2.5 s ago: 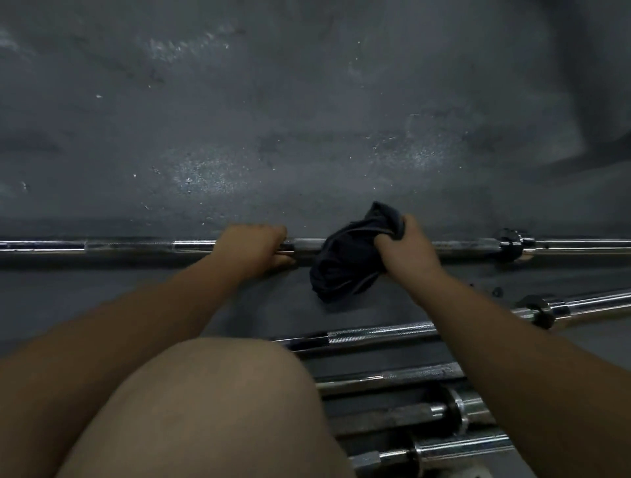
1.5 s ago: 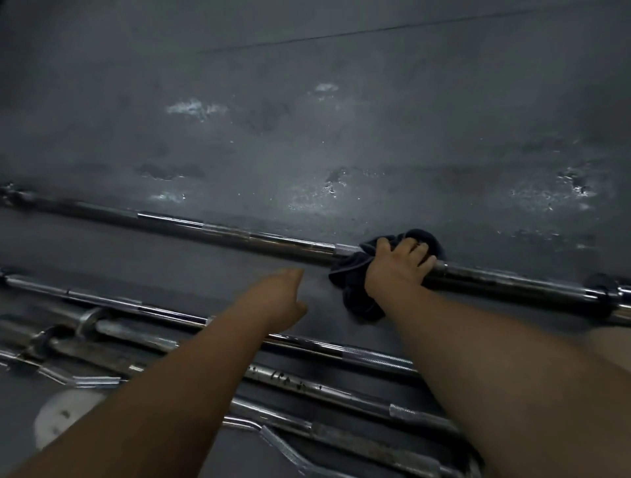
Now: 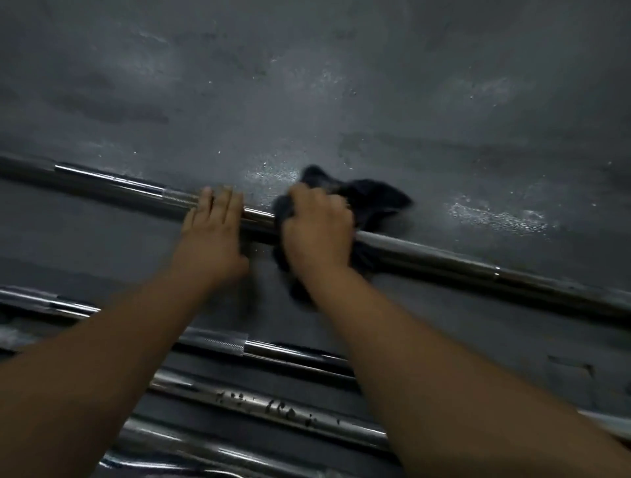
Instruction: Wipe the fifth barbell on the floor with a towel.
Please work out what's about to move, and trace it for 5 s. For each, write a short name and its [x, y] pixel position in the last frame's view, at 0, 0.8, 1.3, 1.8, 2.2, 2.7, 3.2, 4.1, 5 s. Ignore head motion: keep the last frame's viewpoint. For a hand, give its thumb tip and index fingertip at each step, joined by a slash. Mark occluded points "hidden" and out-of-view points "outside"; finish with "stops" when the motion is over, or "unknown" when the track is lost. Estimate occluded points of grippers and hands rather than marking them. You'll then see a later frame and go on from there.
dark navy towel: [335, 222] [383, 267] [379, 275] [331, 273] [297, 272] [389, 299] [387, 305] [409, 265] [299, 239]
long straight chrome barbell: [187, 200] [181, 210] [176, 217] [187, 226] [173, 224] [166, 250] [167, 245] [187, 207] [188, 211]
left hand: [240, 257]/[235, 192] [230, 273]/[230, 203] [220, 274]/[234, 216] [225, 270]/[237, 222] [230, 271]/[241, 220] [223, 304]/[221, 255] [223, 302]/[215, 238] [222, 245]/[237, 220] [237, 236]/[231, 218]
right hand: [297, 223]/[297, 209] [402, 285]/[389, 236] [402, 300]/[388, 246] [354, 290]/[341, 246] [292, 279]/[283, 247] [334, 293]/[333, 278] [400, 327]/[395, 282] [427, 277]/[436, 267] [297, 252]/[317, 231]

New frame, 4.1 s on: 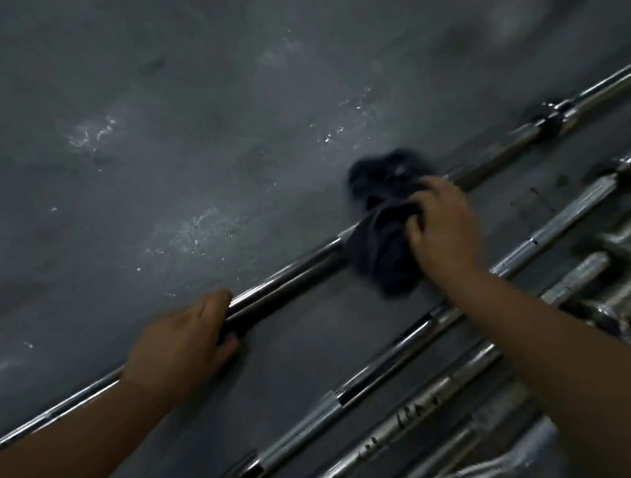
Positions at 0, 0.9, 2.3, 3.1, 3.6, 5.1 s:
dark navy towel: [389, 222] [295, 278] [304, 300] [373, 278] [319, 307] [304, 256]
long straight chrome barbell: [168, 350] [169, 352] [212, 351] [221, 364] [217, 368] [165, 328]
left hand: [228, 346]/[222, 313] [239, 326]/[217, 317] [281, 344]/[259, 322] [276, 318]/[254, 274] [264, 314]/[250, 274] [224, 262]/[209, 244]
right hand: [412, 219]/[409, 207] [305, 291]/[302, 258] [279, 336]/[279, 313] [303, 295]/[308, 281] [274, 349]/[274, 316] [274, 285]/[267, 266]

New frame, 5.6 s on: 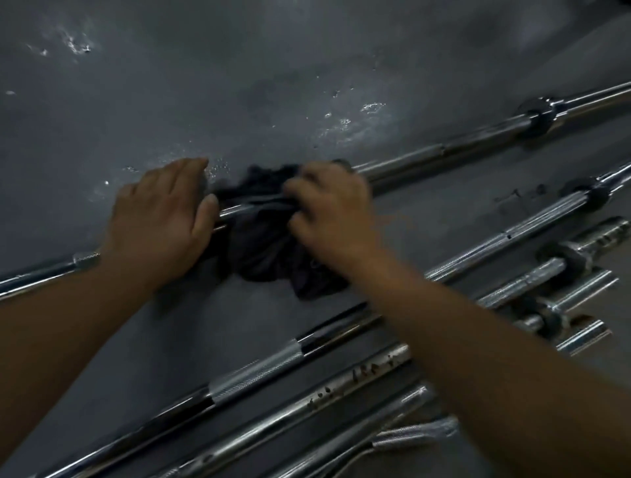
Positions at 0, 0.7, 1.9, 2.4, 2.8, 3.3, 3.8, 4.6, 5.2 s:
dark navy towel: [281, 227] [411, 168] [224, 283] [207, 265] [247, 254] [249, 258] [256, 254] [177, 255] [172, 289]
long straight chrome barbell: [123, 246] [126, 250] [118, 343] [146, 277] [153, 271] [149, 279] [157, 274] [153, 252] [162, 308]
left hand: [210, 195]/[198, 160] [214, 198]/[202, 164] [172, 328]/[169, 276] [132, 311]/[121, 251] [96, 298]/[65, 273] outside [69, 374]/[13, 296] [79, 348]/[13, 262] [147, 369]/[105, 316]
right hand: [301, 214]/[297, 187] [429, 142]/[442, 123] [216, 308]/[215, 274] [150, 287]/[154, 253] [219, 263]/[204, 203] [225, 268]/[209, 217] [254, 271]/[239, 223] [119, 282]/[126, 234] [122, 333]/[136, 288]

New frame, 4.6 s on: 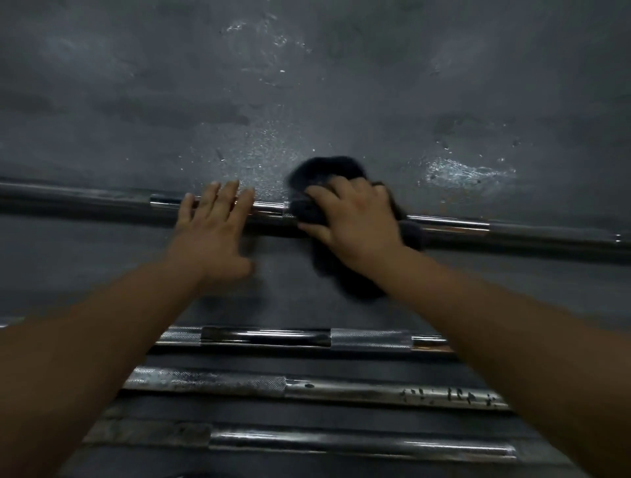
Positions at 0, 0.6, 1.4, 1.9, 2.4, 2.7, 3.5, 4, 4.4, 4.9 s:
dark navy towel: [347, 222] [335, 246] [438, 214] [450, 194] [405, 229] [384, 228] [395, 236] [314, 220] [296, 217] [507, 237]
long straight chrome barbell: [330, 213] [320, 256] [324, 192] [323, 173] [322, 236] [339, 209] [326, 275] [332, 240] [321, 228] [327, 211]
left hand: [252, 258]/[249, 181] [294, 295]/[278, 244] [316, 239]/[320, 166] [321, 217]/[317, 150] [332, 277]/[319, 211] [326, 233]/[321, 178] [290, 312]/[284, 243] [282, 258]/[271, 182] [278, 261]/[267, 207] [267, 240]/[278, 183]
right hand: [304, 223]/[318, 192] [296, 259]/[308, 233] [443, 194]/[459, 179] [477, 154]/[486, 159] [380, 217]/[387, 205] [389, 208]/[399, 187] [419, 248]/[436, 248] [299, 238]/[305, 185] [283, 245]/[301, 200] [483, 263]/[508, 237]

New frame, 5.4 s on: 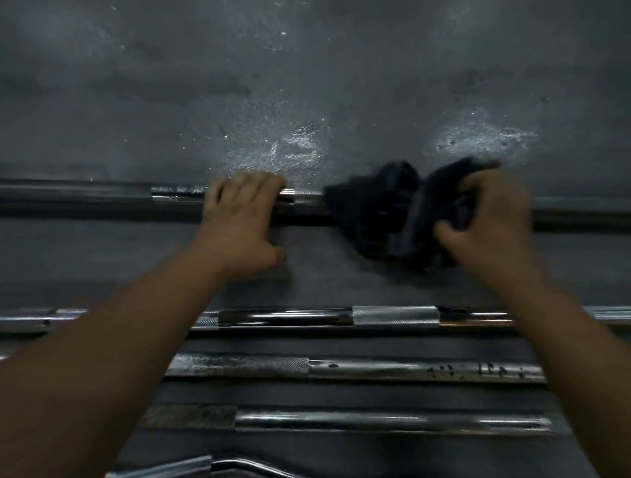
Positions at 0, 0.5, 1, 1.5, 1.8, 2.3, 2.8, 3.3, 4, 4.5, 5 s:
dark navy towel: [409, 212] [415, 235] [401, 217] [418, 234] [332, 211] [372, 188] [359, 200] [442, 172] [401, 230] [412, 243] [345, 221]
long straight chrome barbell: [335, 199] [340, 202] [339, 188] [339, 218] [345, 188] [335, 168] [338, 168] [335, 175] [345, 221] [338, 218] [362, 171]
left hand: [281, 257]/[281, 183] [289, 252]/[284, 184] [292, 228]/[293, 170] [299, 267]/[286, 204] [297, 206]/[290, 164] [279, 193]/[294, 127] [273, 193]/[295, 126] [271, 205]/[295, 152] [293, 284]/[287, 197] [280, 276]/[282, 204] [200, 230]/[203, 150]
right hand: [436, 219]/[454, 183] [454, 230]/[458, 184] [431, 202]/[446, 166] [479, 212]/[493, 196] [289, 194]/[309, 154] [314, 153]/[326, 150] [333, 172]/[332, 144] [463, 168]/[473, 130] [394, 241]/[403, 199] [419, 256]/[428, 203] [336, 209]/[313, 141]

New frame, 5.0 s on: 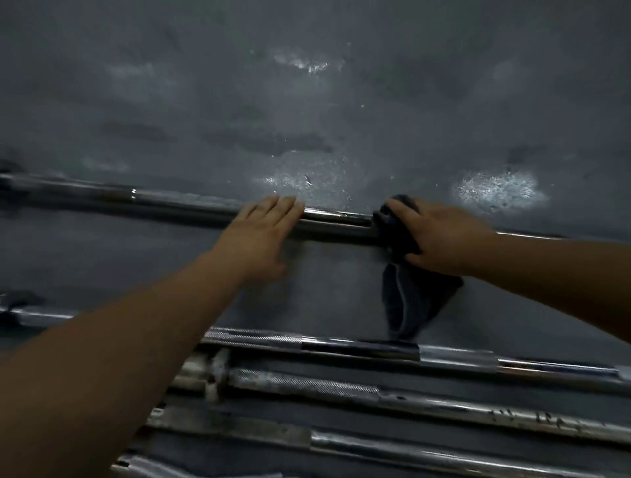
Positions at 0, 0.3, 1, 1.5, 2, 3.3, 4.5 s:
dark navy towel: [412, 266] [413, 257] [298, 246] [273, 225] [257, 261] [328, 214] [309, 257]
long straight chrome barbell: [434, 227] [447, 220] [389, 250] [376, 217] [372, 281] [393, 166] [376, 260]
left hand: [287, 263]/[300, 198] [289, 249]/[311, 187] [245, 258]/[262, 226] [240, 194]/[254, 163] [221, 287]/[232, 254] [253, 163]/[255, 133] [220, 269]/[227, 237]
right hand: [404, 255]/[388, 197] [403, 242]/[399, 186] [259, 242]/[282, 214] [246, 211]/[266, 195] [220, 277]/[240, 243] [314, 170]/[333, 137] [302, 293]/[314, 254]

